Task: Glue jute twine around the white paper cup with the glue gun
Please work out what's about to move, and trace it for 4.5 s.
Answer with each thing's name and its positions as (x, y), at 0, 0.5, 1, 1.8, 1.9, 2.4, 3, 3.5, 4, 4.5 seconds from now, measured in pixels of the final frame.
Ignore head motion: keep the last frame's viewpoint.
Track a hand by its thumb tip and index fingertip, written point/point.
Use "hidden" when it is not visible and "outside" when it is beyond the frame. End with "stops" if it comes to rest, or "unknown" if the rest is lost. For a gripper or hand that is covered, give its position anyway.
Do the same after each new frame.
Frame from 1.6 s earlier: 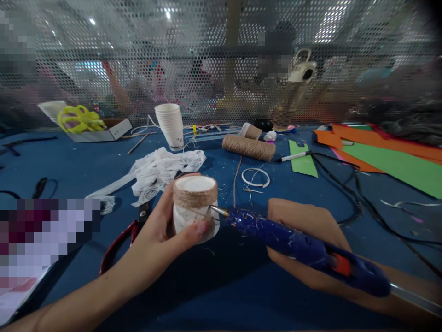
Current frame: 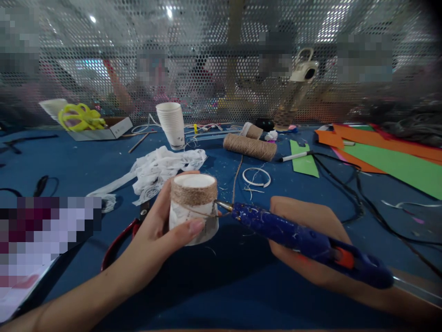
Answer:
white paper cup with jute band: (194, 208) (196, 208) (209, 212) (208, 223) (208, 224) (209, 227) (211, 230) stops
blue hot glue gun: (304, 241) (304, 232) (286, 209) (286, 208) (287, 208) (286, 207) (278, 205) (275, 205) (273, 204) (271, 203)
strand of jute twine: (234, 184) (234, 184) (235, 221) stops
left hand: (208, 211)/(195, 175) (207, 211)/(196, 175) (224, 218)/(206, 181) (224, 227)/(208, 202) (223, 226)/(208, 203) (224, 230)/(208, 204) (227, 232)/(209, 205) (228, 231)/(208, 206) (229, 234)/(209, 207) (230, 236)/(210, 208)
right hand: (266, 234)/(289, 244) (269, 225)/(286, 240) (237, 236)/(253, 224) (239, 228)/(260, 230) (240, 226)/(262, 229) (239, 224)/(261, 227) (236, 223)/(259, 226) (235, 226)/(257, 225) stops

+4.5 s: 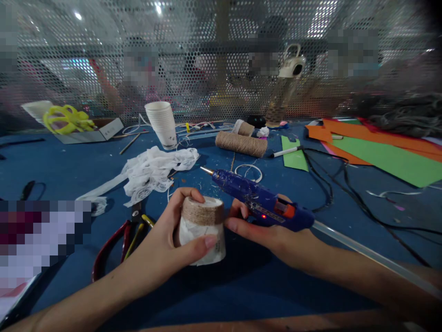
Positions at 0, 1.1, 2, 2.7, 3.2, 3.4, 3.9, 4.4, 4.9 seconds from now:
white paper cup with jute band: (202, 230) (205, 229) (205, 228) (204, 219) (201, 216) (196, 210) (198, 217) (190, 228) (193, 209)
blue hot glue gun: (259, 198) (257, 195) (258, 197) (261, 196) (262, 201) (262, 198) (262, 191) (264, 188) (320, 199)
spool of jute twine: (242, 144) (242, 144) (242, 144) (242, 144) (242, 144) (242, 144) (242, 144) (240, 150) (230, 155)
strand of jute twine: (224, 220) (226, 218) (227, 221) (225, 218) (223, 219) (221, 215) (229, 210) (232, 217) (236, 236)
left hand: (219, 233)/(201, 206) (225, 231)/(208, 194) (220, 233)/(209, 196) (215, 223)/(201, 189) (216, 219)/(201, 190) (213, 212)/(196, 184) (215, 225)/(199, 185) (205, 241)/(199, 187) (209, 209)/(193, 181)
right hand: (225, 220)/(244, 220) (227, 216)/(242, 214) (228, 221)/(242, 216) (226, 217)/(245, 216) (227, 221)/(250, 223) (227, 218)/(245, 216) (230, 205)/(243, 200) (231, 203)/(247, 202) (248, 220)/(264, 227)

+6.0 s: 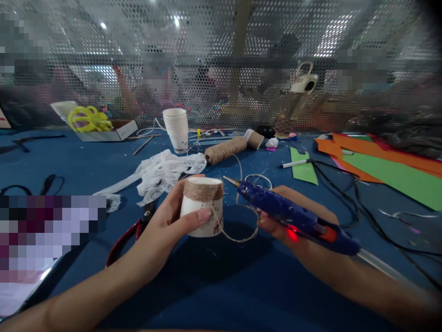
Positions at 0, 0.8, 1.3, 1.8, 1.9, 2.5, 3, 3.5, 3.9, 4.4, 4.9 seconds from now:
blue hot glue gun: (291, 216) (297, 235) (299, 243) (300, 248) (300, 248) (299, 248) (301, 247) (301, 249) (303, 246) stops
left hand: (212, 206)/(205, 180) (214, 208)/(207, 182) (214, 208)/(202, 180) (217, 210)/(202, 179) (217, 210)/(202, 180) (218, 212)/(203, 180) (214, 208)/(199, 177) (215, 209)/(200, 178) (211, 210)/(198, 178) stops
right hand: (255, 217)/(267, 221) (265, 230)/(284, 239) (273, 233)/(292, 240) (273, 235)/(292, 242) (273, 236)/(292, 242) (273, 238)/(291, 244) (276, 237)/(292, 241) (276, 236)/(293, 242) (276, 230)/(296, 241) (273, 234)/(293, 242) (273, 231)/(297, 242)

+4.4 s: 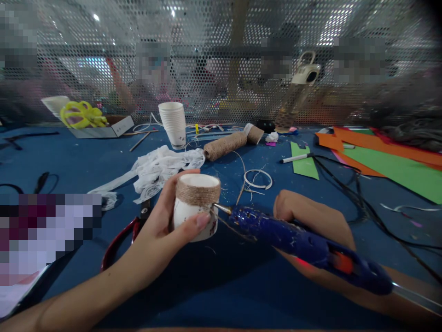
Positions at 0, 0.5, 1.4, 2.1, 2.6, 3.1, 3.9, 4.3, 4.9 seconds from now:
white paper cup with jute band: (197, 207) (195, 206) (195, 206) (193, 207) (194, 207) (194, 207) (200, 207) (205, 208) (206, 210)
blue hot glue gun: (303, 243) (305, 243) (302, 241) (302, 236) (302, 239) (302, 238) (296, 213) (282, 218) (288, 213)
strand of jute twine: (242, 235) (242, 235) (242, 235) (242, 235) (242, 235) (242, 235) (242, 235) (235, 233) (235, 218)
left hand: (211, 207)/(199, 175) (209, 208)/(195, 174) (210, 205)/(197, 173) (208, 207)/(195, 172) (209, 205)/(197, 172) (209, 206)/(197, 173) (212, 205)/(202, 178) (220, 210)/(205, 183) (223, 213)/(207, 184)
right hand: (273, 230)/(294, 238) (273, 227)/(298, 238) (277, 229)/(295, 238) (275, 226)/(298, 235) (276, 227)/(297, 237) (277, 228)/(299, 238) (249, 222)/(267, 224) (238, 247)/(244, 225) (242, 222)/(252, 225)

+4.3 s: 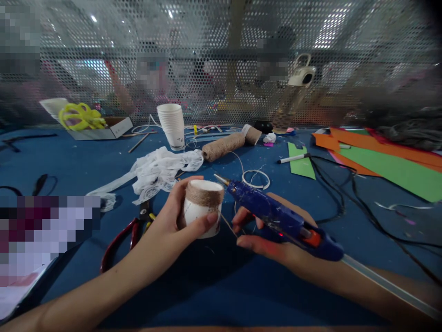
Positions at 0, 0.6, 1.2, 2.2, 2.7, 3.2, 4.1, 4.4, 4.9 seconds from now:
white paper cup with jute band: (203, 208) (204, 211) (205, 219) (208, 223) (210, 224) (211, 226) (214, 226) (209, 215) (203, 212)
blue hot glue gun: (279, 218) (284, 212) (284, 206) (272, 199) (268, 198) (266, 197) (272, 202) (275, 201) (298, 205)
strand of jute twine: (233, 232) (233, 218) (234, 216) (234, 217) (235, 218) (236, 218) (238, 210) (236, 213) (241, 218)
left hand: (218, 210)/(204, 183) (221, 213)/(205, 184) (220, 217)/(206, 195) (222, 223)/(206, 196) (225, 224)/(210, 196) (225, 230)/(212, 196) (232, 235)/(216, 187) (222, 219)/(206, 187) (210, 207)/(212, 190)
right hand: (236, 247)/(242, 224) (240, 222)/(250, 225) (240, 215)/(262, 223) (237, 216)/(254, 221) (236, 218)/(251, 225) (236, 217)/(250, 225) (237, 220)/(251, 220) (236, 217)/(255, 227) (255, 214)/(261, 226)

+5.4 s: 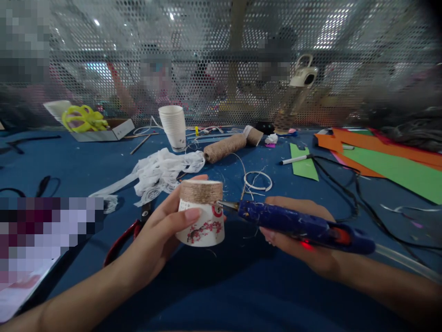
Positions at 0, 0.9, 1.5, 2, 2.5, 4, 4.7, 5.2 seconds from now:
blue hot glue gun: (297, 224) (298, 224) (298, 230) (298, 231) (296, 233) (296, 227) (293, 210) (283, 214)
strand of jute twine: (243, 192) (243, 192) (243, 192) (243, 192) (243, 192) (243, 192) (240, 216) (236, 224)
left hand: (202, 205)/(204, 177) (202, 211)/(200, 175) (205, 207)/(196, 173) (206, 208)/(196, 172) (211, 208)/(201, 174) (204, 206)/(200, 185) (213, 207)/(209, 189) (219, 210)/(207, 185)
right hand: (259, 227)/(274, 242) (262, 226)/(285, 241) (265, 232)/(290, 244) (267, 233)/(290, 244) (267, 234)/(286, 243) (267, 230)/(291, 240) (250, 221)/(265, 224) (239, 234)/(251, 229)

